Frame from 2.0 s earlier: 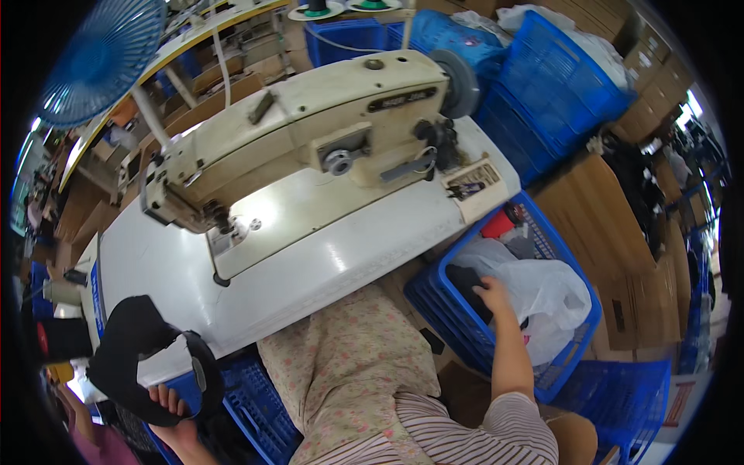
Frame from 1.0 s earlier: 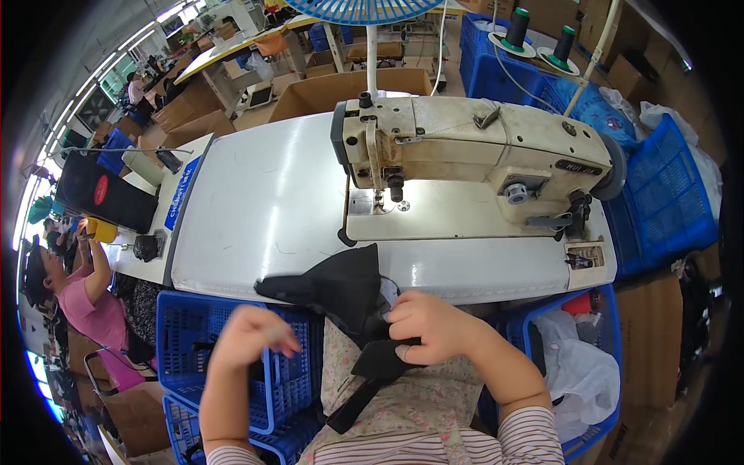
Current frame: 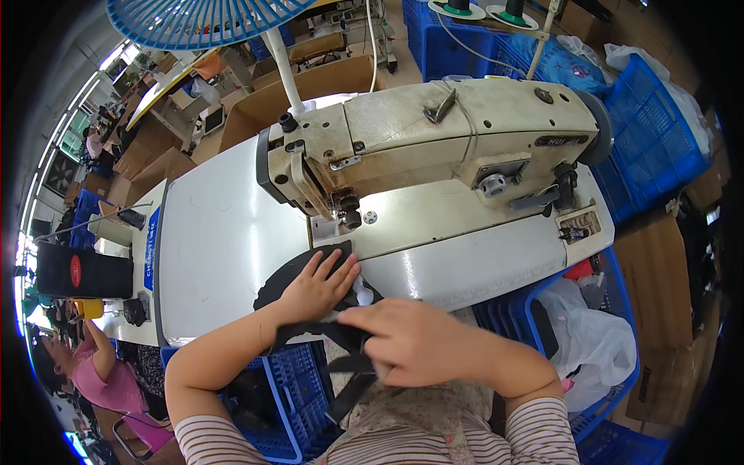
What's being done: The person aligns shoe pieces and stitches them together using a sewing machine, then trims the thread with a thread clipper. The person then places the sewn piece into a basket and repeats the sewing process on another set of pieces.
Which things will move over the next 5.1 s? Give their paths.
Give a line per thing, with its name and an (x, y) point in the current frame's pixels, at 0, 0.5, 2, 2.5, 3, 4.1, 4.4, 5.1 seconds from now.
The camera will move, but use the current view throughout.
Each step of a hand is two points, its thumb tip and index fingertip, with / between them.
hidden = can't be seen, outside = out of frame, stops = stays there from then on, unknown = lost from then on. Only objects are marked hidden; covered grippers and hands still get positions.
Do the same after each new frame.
black shoe upper with strap: (325, 314) (339, 312) (353, 315) (355, 312) (353, 301) stops
flat black shoe piece: (355, 364) (395, 246) (400, 228) (399, 226) (398, 225) stops
left hand: (336, 290)/(355, 264) (337, 285)/(357, 258) (337, 289)/(347, 263) (336, 283)/(350, 251) (335, 279)/(350, 243) stops
right hand: (382, 365)/(382, 354) (396, 241)/(391, 228) (387, 266)/(371, 258) (386, 260)/(370, 251) (385, 251)/(376, 244) (385, 251)/(384, 244) stops

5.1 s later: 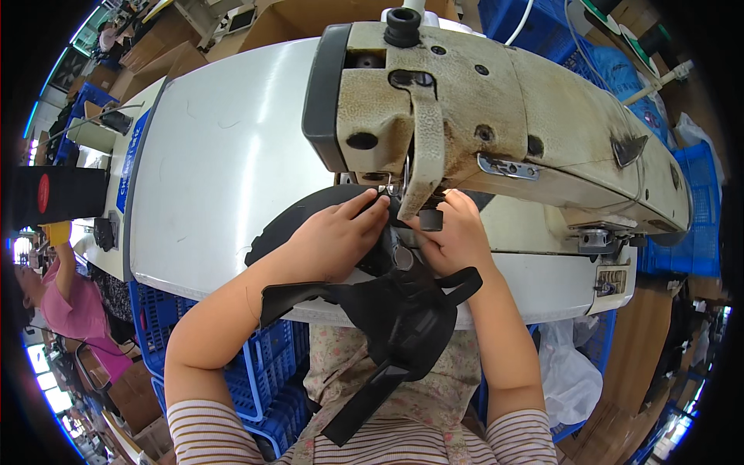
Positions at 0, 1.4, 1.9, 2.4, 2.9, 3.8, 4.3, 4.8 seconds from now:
black shoe upper with strap: (372, 281) (370, 276) (368, 278) (375, 268) (369, 252) (372, 237) stops
left hand: (346, 256)/(385, 212) (363, 243)/(382, 210) (359, 246)/(380, 214) (354, 245)/(383, 226) (344, 232)/(371, 205) (349, 201)/(373, 183) (353, 200)/(373, 183) (345, 200)/(371, 185)
right hand: (423, 236)/(422, 226) (394, 243)/(392, 243) (393, 279)/(404, 251) (396, 269)/(402, 249) (398, 244)/(400, 226) (409, 212)/(408, 215) stops

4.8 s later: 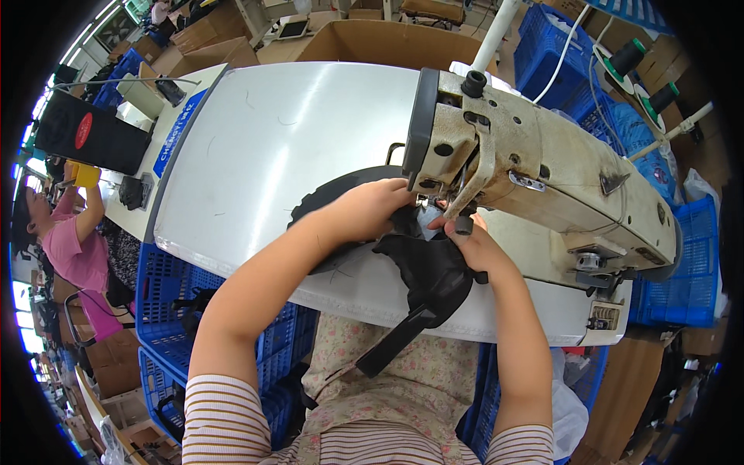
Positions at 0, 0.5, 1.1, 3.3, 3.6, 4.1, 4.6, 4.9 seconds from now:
black shoe upper with strap: (399, 241) (385, 233) (370, 228) (364, 232) (362, 232) (366, 229) (367, 223) (366, 218)
flat black shoe piece: hidden (480, 216) (485, 232) (430, 237) stops
left hand: (383, 210)/(407, 200) (343, 238)/(353, 233) (394, 292)/(405, 283) (400, 272)/(397, 229) (397, 274)/(396, 230) (399, 267)/(403, 214) (399, 265)/(399, 203) (400, 262)/(403, 209)
right hand: (438, 229)/(433, 228) (422, 234)/(429, 226) (434, 251)/(420, 242) (429, 260)/(437, 221) (428, 259)/(440, 221) (431, 253)/(443, 216) stops

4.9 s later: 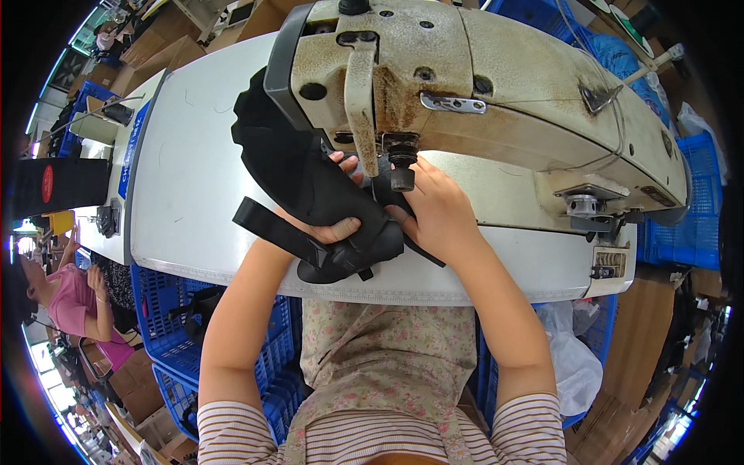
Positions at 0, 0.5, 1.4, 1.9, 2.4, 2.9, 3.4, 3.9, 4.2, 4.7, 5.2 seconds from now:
black shoe upper with strap: (314, 189) (322, 198) (325, 194) (321, 199) (319, 189) (317, 172) (319, 174) (316, 165) (316, 165) (311, 160) (316, 173)
flat black shoe piece: (389, 195) (389, 194) (397, 171) (397, 177) (386, 183) (389, 176) (389, 182) (392, 179) (391, 179) (408, 169) (404, 168)
left hand: (358, 231)/(355, 171) (351, 232)/(291, 179) (367, 265)/(359, 234) (370, 268)/(371, 218) (377, 250)/(372, 213) (374, 226)/(368, 197) (375, 228)/(373, 196) (369, 214)/(365, 199) (369, 213)/(366, 198) (366, 219)/(362, 195) (363, 234)/(368, 179)
right hand: (395, 211)/(400, 168) (392, 210)/(398, 167) (406, 199)/(398, 182) (401, 208)/(396, 187) (406, 205)/(399, 182) (406, 186)/(397, 164) (416, 193)/(400, 171) (411, 185)/(400, 164) (411, 186)/(402, 163) (425, 228)/(420, 178) (423, 183)/(413, 175)

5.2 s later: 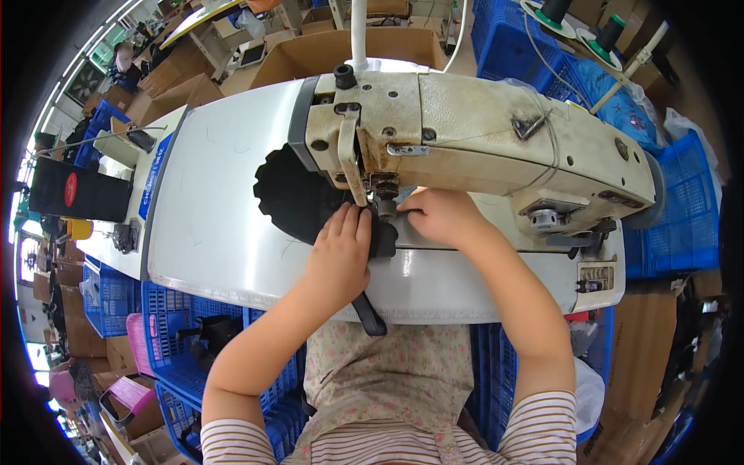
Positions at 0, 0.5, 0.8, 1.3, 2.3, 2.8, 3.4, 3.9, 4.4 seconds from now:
black shoe upper with strap: (323, 207) (325, 199) (323, 191) (325, 186) (321, 192) (317, 198) (317, 201) (317, 194) (316, 193)
flat black shoe piece: (398, 203) (399, 207) (390, 209) (390, 207) (390, 209) (379, 220) stops
left hand: (363, 260)/(367, 213) (352, 251)/(366, 215) (339, 247)/(360, 214) (331, 240)/(358, 212) (346, 232)/(356, 207) (334, 240)/(356, 210) (340, 241)/(355, 216) (343, 238)/(357, 211) (351, 228)/(358, 205)
right hand: (414, 216)/(406, 210) (400, 229)/(396, 224) (391, 242)/(386, 226) (381, 245)/(377, 225) (399, 232)/(375, 211) (394, 235)/(379, 224) (391, 232)/(376, 223) (394, 230)/(381, 227) (399, 218)/(387, 215)

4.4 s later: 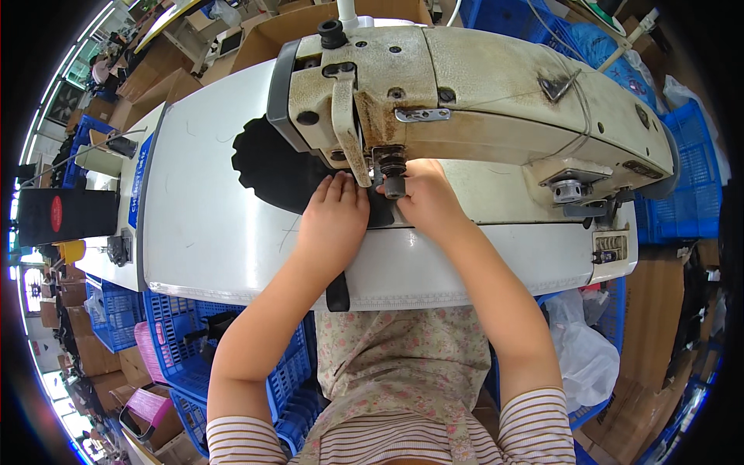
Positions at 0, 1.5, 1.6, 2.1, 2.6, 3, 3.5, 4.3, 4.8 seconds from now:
black shoe upper with strap: (308, 177) (308, 189) (308, 187) (305, 187) (302, 173) (299, 161) (297, 156) (310, 184) (314, 190)
flat black shoe piece: (384, 198) (395, 204) (395, 204) (393, 202) (391, 202) (389, 196) (387, 191) (391, 178) (391, 181)
left hand: (351, 211)/(356, 185) (364, 215)/(356, 191) (363, 212)/(355, 191) (359, 215)/(359, 187) (345, 213)/(352, 188) (339, 203)/(351, 178) (350, 217)/(357, 189) (350, 235)/(354, 204) (341, 229)/(362, 208)
right hand: (401, 195)/(388, 193) (410, 185)/(390, 177) (410, 184)/(390, 176) (415, 191)/(395, 181) (409, 203)/(398, 197) (411, 201)/(401, 195) (410, 199)/(391, 188) (406, 213)/(393, 210) (406, 220)/(389, 213)

